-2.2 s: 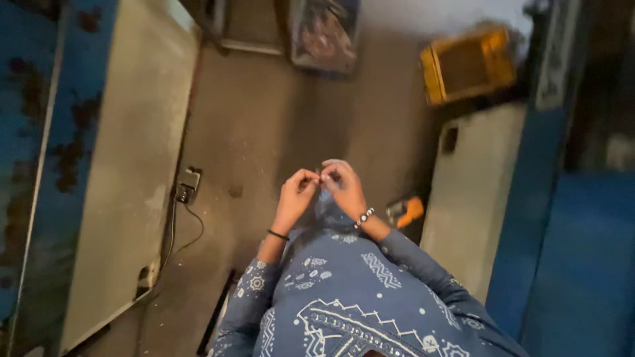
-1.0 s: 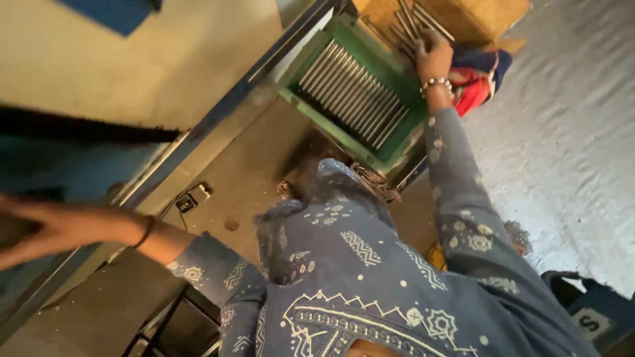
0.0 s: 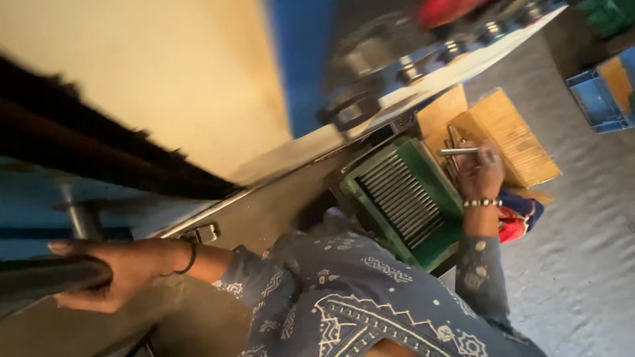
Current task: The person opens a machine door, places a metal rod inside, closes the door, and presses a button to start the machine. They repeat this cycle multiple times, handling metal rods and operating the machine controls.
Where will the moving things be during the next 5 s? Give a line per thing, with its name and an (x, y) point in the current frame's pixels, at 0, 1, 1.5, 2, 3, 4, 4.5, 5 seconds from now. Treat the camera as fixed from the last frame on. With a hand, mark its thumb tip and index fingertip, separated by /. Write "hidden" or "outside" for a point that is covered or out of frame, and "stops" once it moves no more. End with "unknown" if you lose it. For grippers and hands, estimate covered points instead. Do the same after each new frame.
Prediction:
blue sliding machine door with steel handle: (69, 220) outside outside outside outside outside outside outside
plain steel rod blank: (459, 151) (115, 185) hidden hidden hidden hidden hidden hidden
machined steel rod: hidden hidden hidden hidden hidden hidden (460, 79) (431, 83)
left hand: (57, 250)/(49, 271) outside outside outside outside outside unknown
right hand: (478, 147)/(478, 144) (86, 135)/(70, 149) outside (15, 120)/(18, 91) (9, 148)/outside (206, 175)/(214, 187) (444, 78)/(484, 36) (416, 71)/(425, 43)

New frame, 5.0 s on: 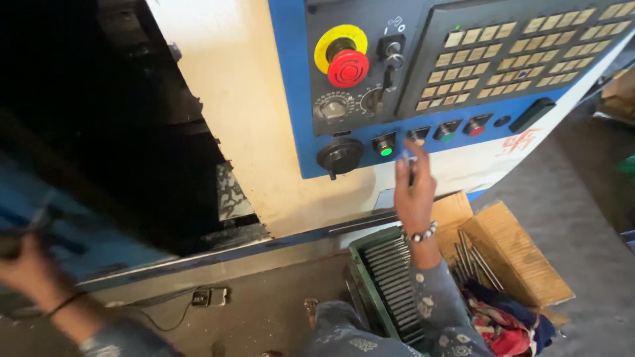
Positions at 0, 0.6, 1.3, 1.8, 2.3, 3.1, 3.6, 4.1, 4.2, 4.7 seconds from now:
blue sliding machine door with steel handle: (60, 223) (115, 190) (213, 245) hidden hidden hidden hidden hidden hidden hidden
machined steel rod: (411, 174) (343, 321) outside outside outside outside outside outside outside outside
left hand: (39, 223)/outside (218, 240)/(174, 222) outside outside outside outside outside outside outside outside
right hand: (399, 163)/(406, 145) (338, 304)/(346, 311) outside outside outside outside outside outside outside outside

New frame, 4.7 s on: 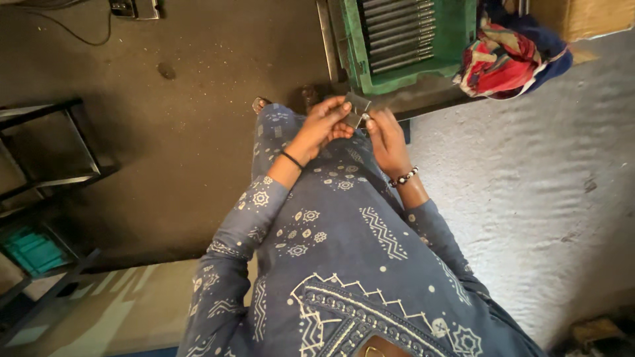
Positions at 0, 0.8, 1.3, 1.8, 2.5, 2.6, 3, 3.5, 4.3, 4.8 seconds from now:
machined steel rod: (368, 119) (378, 118) (367, 113) (365, 115) (358, 137) (359, 144) (350, 117) (351, 119) (415, 46) hidden
small flat metal snap gauge: (357, 110) (342, 101) (361, 109) (360, 109) (355, 119) (346, 116) (347, 113) (349, 114) (357, 104) hidden
left hand: (353, 98)/(360, 97) (343, 89)/(348, 84) (356, 98)/(365, 92) (358, 99)/(368, 92) (376, 92)/(368, 112) (368, 79)/(359, 104) (351, 78)/(356, 101) (354, 80)/(355, 103) (367, 104)/(372, 91) (224, 128)/(231, 120)
right hand: (369, 121)/(366, 115) (374, 120)/(371, 110) (368, 117)/(367, 108) (363, 120)/(364, 113) (345, 136)/(355, 137) (342, 134)/(355, 139) (353, 120)/(348, 119) (351, 122)/(350, 120) outside/(431, 1) outside

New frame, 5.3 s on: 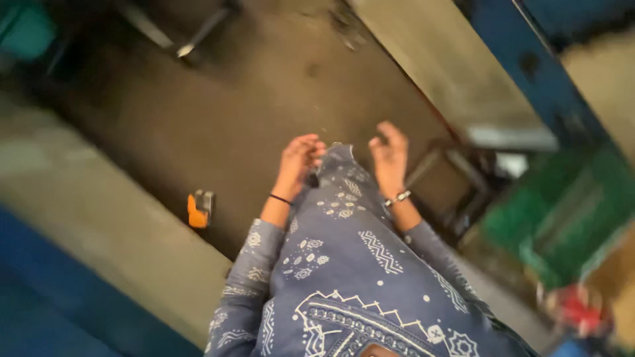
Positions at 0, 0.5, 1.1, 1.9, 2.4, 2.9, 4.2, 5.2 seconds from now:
left hand: (312, 138)/(317, 132) (149, 90)/(152, 83) outside outside outside outside outside outside
right hand: (375, 137)/(387, 121) (149, 90)/(144, 86) outside outside outside outside outside outside

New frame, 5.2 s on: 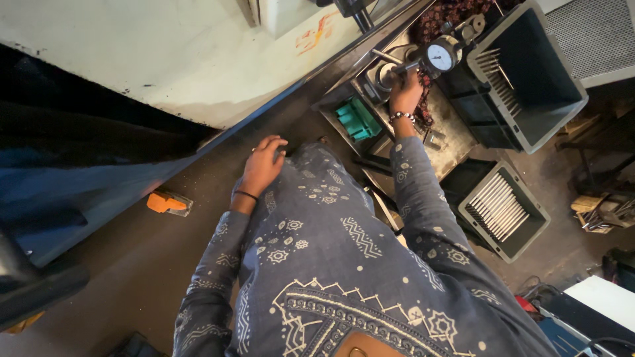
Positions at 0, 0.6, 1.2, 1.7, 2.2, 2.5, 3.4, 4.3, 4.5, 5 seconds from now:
shiny steel rod: (407, 66) (406, 69) (403, 66) (406, 69) (408, 65) (408, 63) (409, 65) (414, 134) (436, 158) (437, 159)
left hand: (287, 149)/(289, 137) (283, 149)/(283, 138) (283, 147)/(283, 135) (278, 146)/(277, 133) (277, 148)/(277, 136) (277, 149)/(277, 137) (276, 152)/(275, 141) (334, 154)/(338, 144) (395, 165)/(404, 155) (409, 164)/(424, 158)
right hand: (391, 65)/(402, 55) (390, 69)/(398, 61) (388, 65)/(396, 55) (392, 71)/(397, 60) (394, 69)/(400, 55) (393, 63)/(399, 54) (393, 65)/(403, 53) (403, 133)/(407, 127) (437, 150)/(430, 153) (437, 154)/(428, 156)

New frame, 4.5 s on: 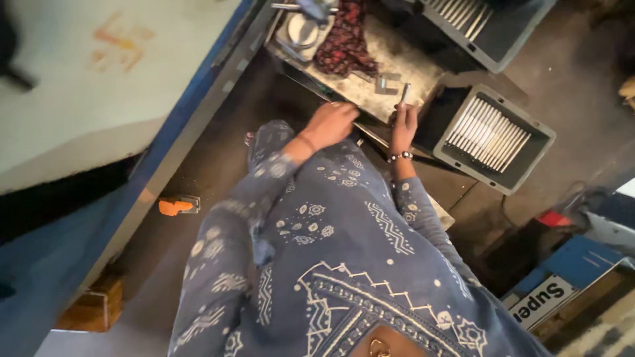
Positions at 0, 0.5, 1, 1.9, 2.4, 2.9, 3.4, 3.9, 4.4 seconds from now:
shiny steel rod: (403, 101) (408, 101) (392, 101) (402, 78) (420, 71) (432, 103) (428, 119) (413, 121) (454, 94)
dark U-shaped snap gauge: (388, 84) (388, 84) (397, 92) (402, 71) (401, 75) (452, 88) (455, 91) (424, 111) (404, 75)
left hand: (355, 124)/(362, 110) (374, 116)/(390, 105) (390, 95)/(397, 83) (388, 80)/(392, 69) (395, 86)/(396, 72) (448, 113)/(433, 86) (440, 101)/(443, 68) (427, 80)/(417, 100) (376, 80)/(377, 77)
right hand: (401, 92)/(396, 98) (406, 95)/(398, 100) (395, 98)/(386, 106) (410, 78)/(401, 88) (428, 77)/(411, 89) (442, 116)/(427, 122) (428, 130)/(416, 125) (413, 133)/(414, 125) (446, 101)/(441, 112)

